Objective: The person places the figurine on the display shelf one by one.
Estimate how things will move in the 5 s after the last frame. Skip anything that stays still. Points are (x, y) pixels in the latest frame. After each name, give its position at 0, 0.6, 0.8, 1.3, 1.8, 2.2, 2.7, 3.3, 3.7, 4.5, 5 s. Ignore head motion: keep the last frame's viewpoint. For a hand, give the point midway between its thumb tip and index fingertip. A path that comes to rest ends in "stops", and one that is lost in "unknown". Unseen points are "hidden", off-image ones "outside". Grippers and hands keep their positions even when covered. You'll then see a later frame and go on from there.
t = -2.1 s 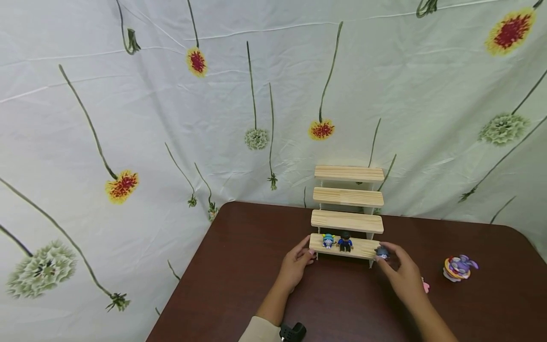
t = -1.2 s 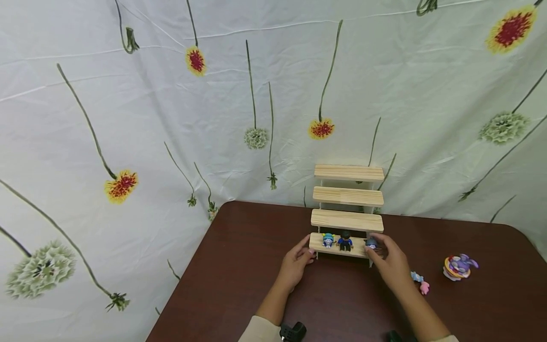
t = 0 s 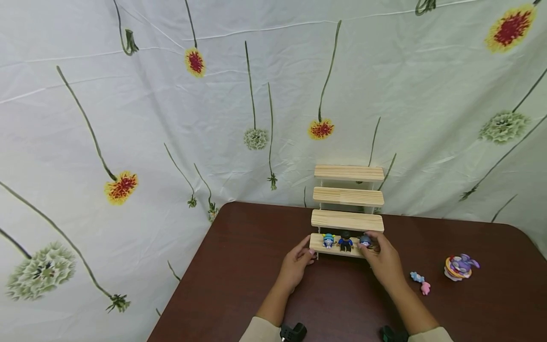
right hand: (351, 238) (351, 238) (351, 238) (356, 237) (365, 238) (374, 244) (388, 252) (406, 266) (412, 273) (411, 281) (412, 282)

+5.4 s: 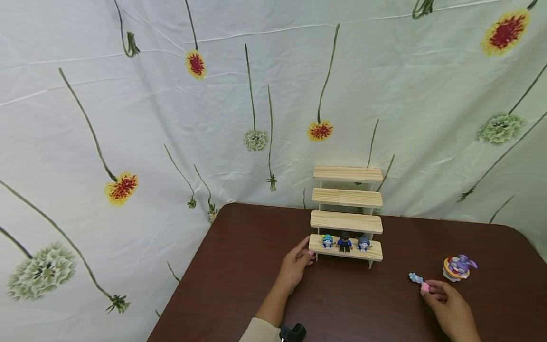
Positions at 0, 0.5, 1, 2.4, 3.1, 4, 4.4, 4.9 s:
small pink figurine: (425, 288) (428, 286) (428, 279) (412, 261) (399, 248) (382, 231) (376, 226) (373, 224)
right hand: (412, 282) (415, 278) (414, 273) (396, 256) (383, 244) (368, 231) (362, 226) (360, 223)

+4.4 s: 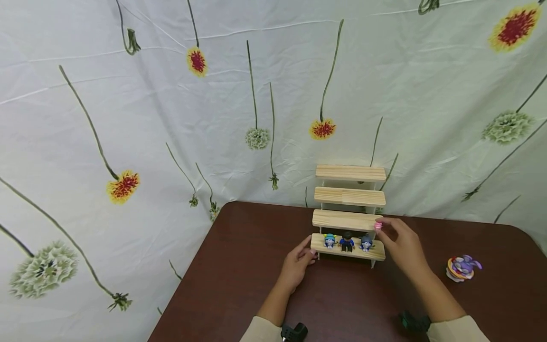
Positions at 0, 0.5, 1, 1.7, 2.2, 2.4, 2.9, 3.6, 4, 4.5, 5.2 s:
right hand: (365, 226) (363, 222) (361, 221) (364, 221) (369, 226) (372, 228) (381, 236) (397, 247) (403, 259) (403, 269) (401, 273)

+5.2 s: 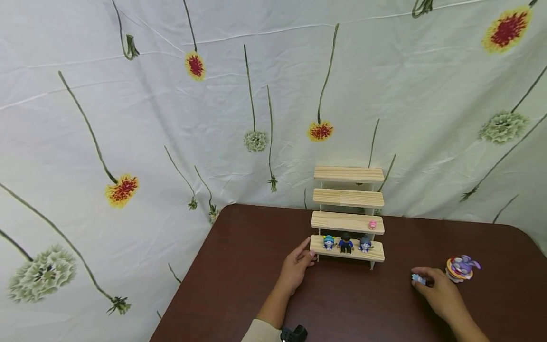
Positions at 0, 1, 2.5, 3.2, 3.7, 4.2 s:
small light blue figurine: (418, 278) (416, 271) (401, 241) (393, 225) (383, 215) (374, 206)
right hand: (400, 274) (398, 267) (385, 237) (379, 222) (370, 212) (361, 203)

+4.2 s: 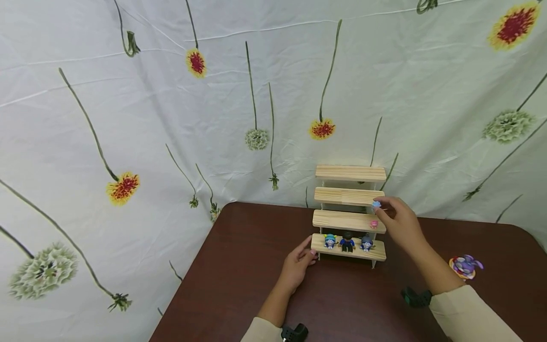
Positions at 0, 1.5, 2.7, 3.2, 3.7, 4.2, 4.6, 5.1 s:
small light blue figurine: (376, 205) (362, 195) stops
right hand: (363, 202) (351, 194) (357, 193) (367, 193) (379, 197) (396, 204) (410, 212) (427, 221)

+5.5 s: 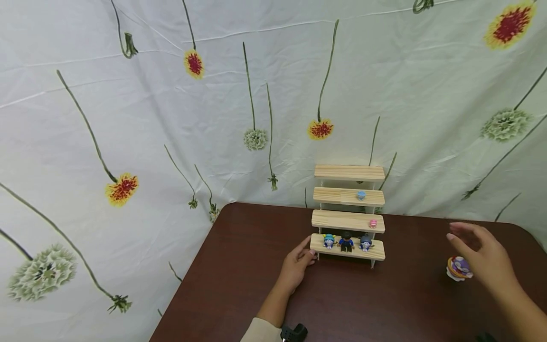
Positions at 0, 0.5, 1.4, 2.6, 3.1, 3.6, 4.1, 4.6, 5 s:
purple figurine in colorful cup: (460, 268) (460, 268) (461, 268) (460, 267) (460, 263) (456, 250) (451, 238) (442, 224) (434, 214)
right hand: (437, 230) (444, 241) (448, 256) (451, 259) (452, 254) (443, 242) (436, 232) (427, 219) (420, 208)

